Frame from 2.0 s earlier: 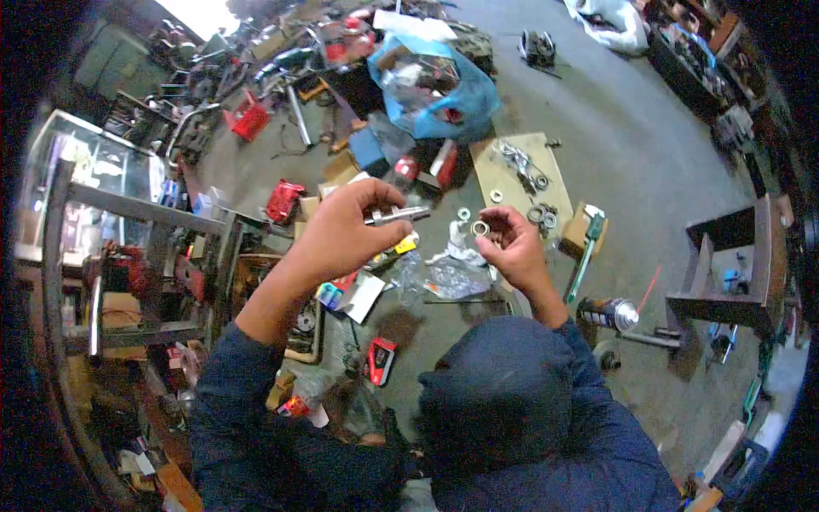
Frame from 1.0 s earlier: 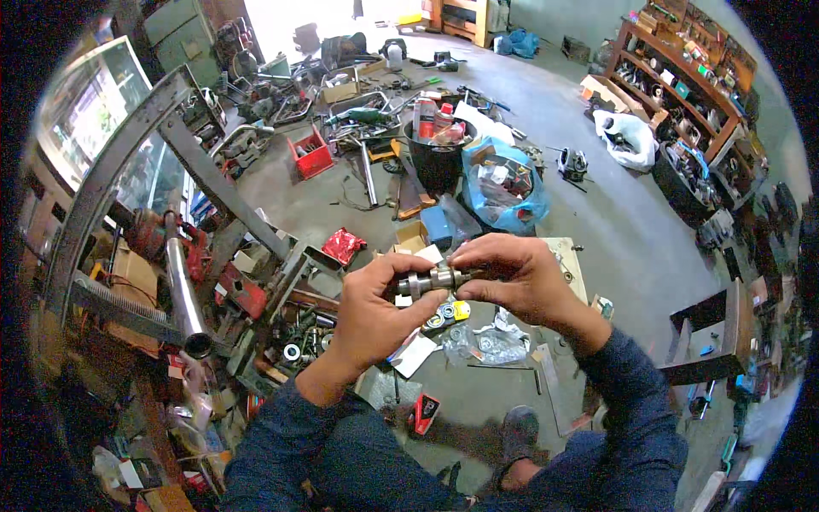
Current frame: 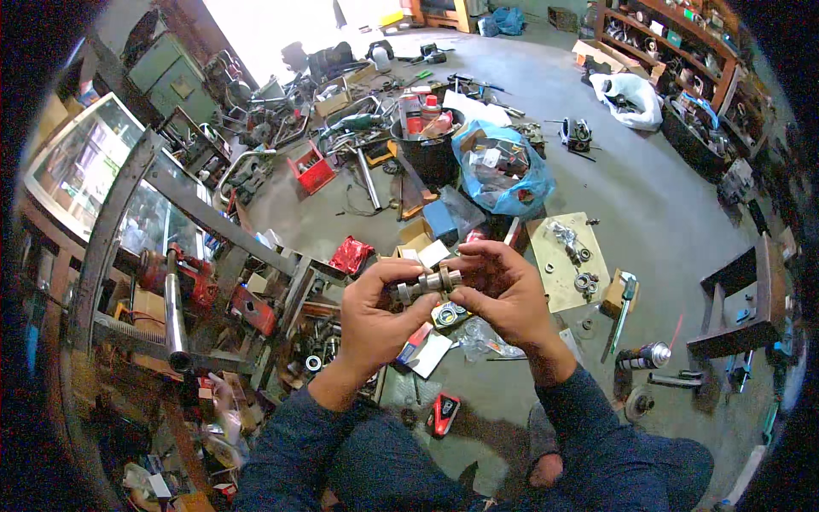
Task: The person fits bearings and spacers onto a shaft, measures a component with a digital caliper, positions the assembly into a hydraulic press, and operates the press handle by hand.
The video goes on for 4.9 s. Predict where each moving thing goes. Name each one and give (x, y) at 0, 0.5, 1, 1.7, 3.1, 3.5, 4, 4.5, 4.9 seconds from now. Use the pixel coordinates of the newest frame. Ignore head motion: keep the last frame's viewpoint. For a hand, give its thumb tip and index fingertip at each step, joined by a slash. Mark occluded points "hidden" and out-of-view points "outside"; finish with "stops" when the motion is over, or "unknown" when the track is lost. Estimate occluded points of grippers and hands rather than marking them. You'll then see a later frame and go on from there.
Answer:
short steel camshaft: (425, 284) (421, 285) (425, 289) (423, 287) (407, 285) (410, 312) (462, 333) (446, 323) (438, 315)
metal spacer ring: (445, 279) (438, 280) (431, 286) (429, 285) (404, 271) (407, 298) (465, 319) (450, 314) (438, 310)
small ball bearing: (587, 324) (587, 324) (587, 324) (587, 324) (587, 324) (587, 324) (587, 324) (560, 282) (523, 295)
left hand: (430, 296)/(416, 272) (424, 298)/(410, 278) (433, 304)/(418, 285) (429, 295)/(410, 288) (398, 276)/(409, 256) (395, 294)/(415, 287) (458, 309)/(471, 314) (458, 313)/(460, 305) (455, 318)/(451, 307)
right hand: (456, 298)/(461, 247) (448, 297)/(456, 248) (435, 306)/(453, 248) (436, 305)/(449, 254) (508, 294)/(508, 292) (569, 290)/(571, 289) (585, 332)/(590, 328) (562, 291)/(554, 288) (531, 302)/(515, 293)

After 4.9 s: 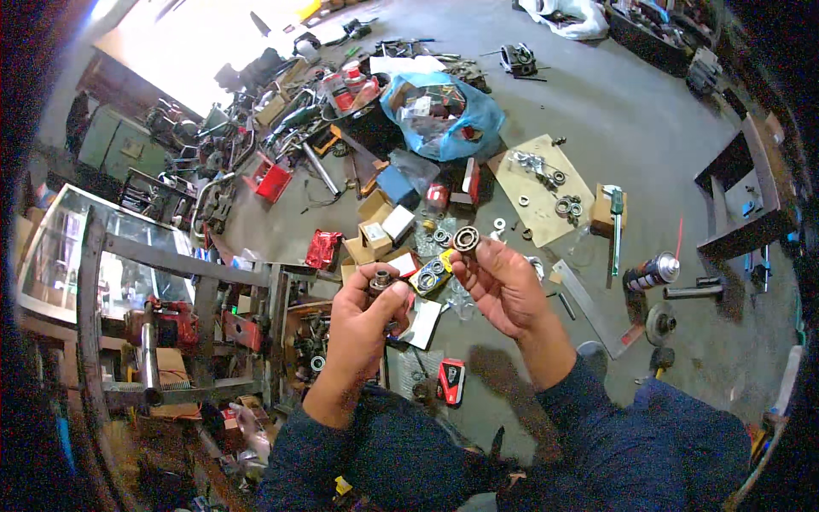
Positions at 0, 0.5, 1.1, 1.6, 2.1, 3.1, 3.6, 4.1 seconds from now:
short steel camshaft: (383, 287) (372, 286) (381, 281) (385, 276) (393, 277) (395, 281) (406, 284) (417, 294)
metal spacer ring: (381, 282) (371, 281) (381, 276) (385, 272) (395, 274) (404, 270) hidden hidden
small ball bearing: (466, 239) (439, 250) (421, 275) (424, 271) (427, 269) (421, 277) (521, 232) (572, 254)
left hand: (400, 285)/(396, 274) (388, 286)/(383, 275) (404, 280)/(392, 266) (404, 276)/(398, 265) (414, 282)/(407, 268) (407, 292)/(375, 242) (419, 292)/(396, 272) (421, 300)/(419, 294)
right hand: (486, 245)/(466, 239) (450, 263)/(438, 249) (424, 296)/(427, 265) (422, 291)/(434, 262) (426, 288)/(429, 254) (423, 294)/(421, 264) (507, 233)/(519, 226) (564, 259)/(577, 249)

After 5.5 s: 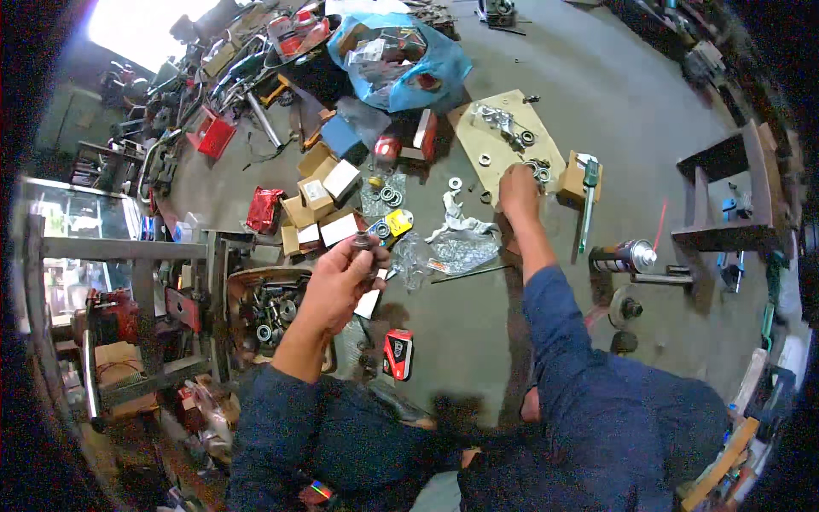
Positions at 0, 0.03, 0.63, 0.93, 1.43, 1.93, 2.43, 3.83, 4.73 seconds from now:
short steel camshaft: (367, 251) (366, 249) (356, 240) (358, 236) (356, 234) (354, 234) (351, 236) (345, 248) (357, 238)
metal spacer ring: (366, 242) (365, 241) (359, 238) (360, 231) (360, 229) (357, 231) (352, 233) (344, 239) (356, 229)
left hand: (369, 251)/(379, 241) (372, 253)/(379, 240) (366, 254)/(357, 221) (365, 246)/(354, 220) (363, 245)/(349, 221) (361, 247)/(354, 224) (359, 249)/(350, 224) (336, 251)/(352, 227) (349, 237)/(363, 220)
right hand: (509, 174)/(511, 173) (506, 169)/(508, 170) (391, 245)/(392, 221) (385, 239)/(393, 207) (385, 239)/(395, 206) (382, 241)/(395, 211) (375, 247)/(391, 222) (509, 145)/(511, 138) (513, 182)/(514, 183)

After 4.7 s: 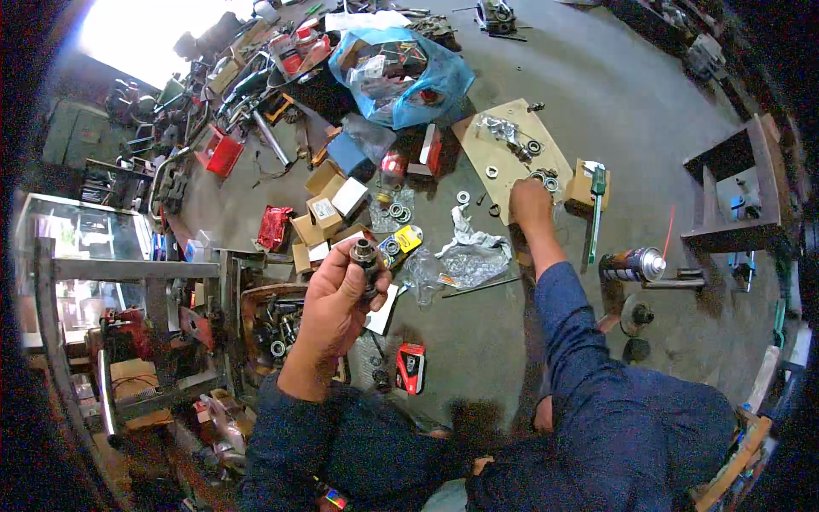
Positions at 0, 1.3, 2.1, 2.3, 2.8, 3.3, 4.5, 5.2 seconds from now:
short steel camshaft: (365, 261) (360, 291) (359, 282) (360, 281) (362, 279) (354, 283) (347, 280) (372, 280)
metal spacer ring: (363, 252) (358, 285) (360, 279) (361, 278) (363, 276) (354, 280) (346, 266) (374, 271)
left hand: (357, 261)/(370, 243) (345, 300)/(361, 256) (353, 299)/(357, 263) (356, 300)/(357, 264) (370, 297)/(354, 263) (337, 299)/(352, 262) (313, 264)/(359, 264) (352, 270)/(373, 258)
right hand: (521, 193)/(522, 194) (387, 269)/(383, 258) (391, 284)/(386, 272) (389, 289)/(387, 270) (387, 290)/(382, 268) (380, 283)/(378, 268) (527, 150)/(528, 142) (515, 183)/(518, 180)

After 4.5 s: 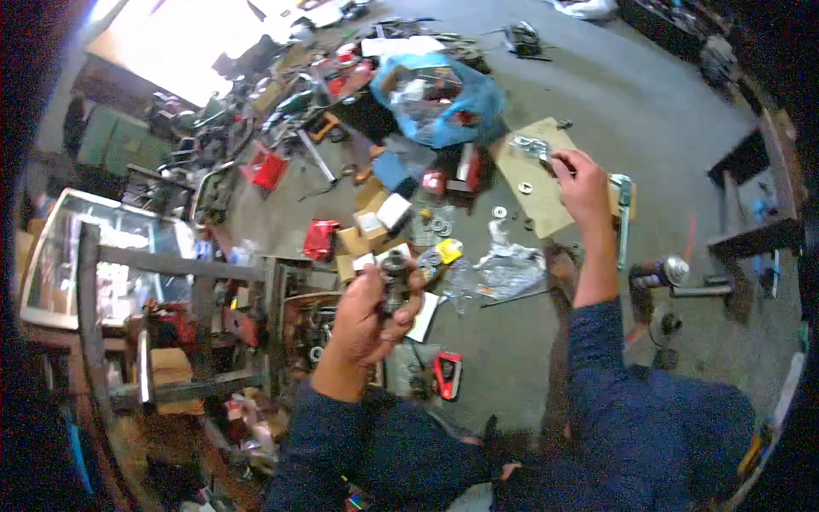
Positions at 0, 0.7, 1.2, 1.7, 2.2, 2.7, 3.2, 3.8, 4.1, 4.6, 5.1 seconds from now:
short steel camshaft: (395, 276) (418, 277) (411, 278) (408, 274) (407, 256) (401, 265) (405, 268) (405, 260) (397, 269) (404, 270) (408, 273)
metal spacer ring: (395, 264) (420, 269) (411, 271) (407, 269) (410, 248) (416, 252) (421, 259) (406, 256) (398, 267) (407, 269) (410, 271)
left hand: (366, 260)/(406, 262) (400, 267)/(419, 259) (389, 269)/(416, 252) (388, 272)/(414, 253) (404, 263)/(405, 242) (415, 273)/(379, 241) (415, 280)/(372, 248) (411, 274)/(397, 238) (402, 282)/(398, 246) (411, 285)/(404, 252) (413, 285)/(411, 255)
right hand: (555, 164)/(556, 157) (548, 199)/(551, 196) (542, 189)/(547, 187) (468, 217)/(467, 206) (443, 246)/(437, 236) (442, 251)/(446, 216) (443, 249)/(449, 213) (437, 262)/(444, 222) (431, 272)/(439, 238) (431, 272)/(434, 234) (435, 272)/(432, 231)

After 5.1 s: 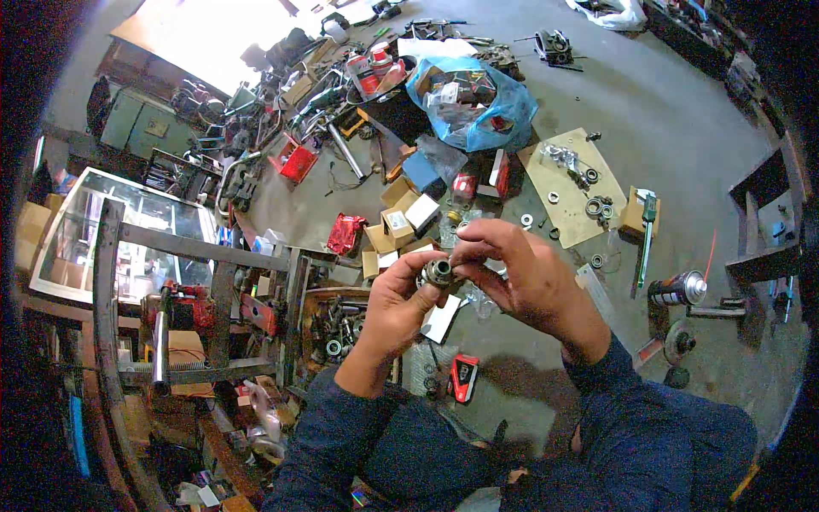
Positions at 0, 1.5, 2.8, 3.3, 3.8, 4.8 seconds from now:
short steel camshaft: (436, 273) (436, 259) (410, 261) (423, 265) (440, 274) (441, 270)
metal spacer ring: (439, 271) (437, 255) (409, 256) (424, 263) (443, 273) (447, 267)
left hand: (441, 285)/(441, 255) (438, 264)/(451, 250) (441, 267)/(428, 262) (452, 274)/(438, 261) (446, 293)/(447, 263) (451, 278)/(440, 263)
right hand: (466, 273)/(466, 233) (577, 213)/(579, 213) (456, 273)/(460, 263) (465, 269)/(469, 263) (466, 280)/(470, 270) (465, 272)/(466, 263)

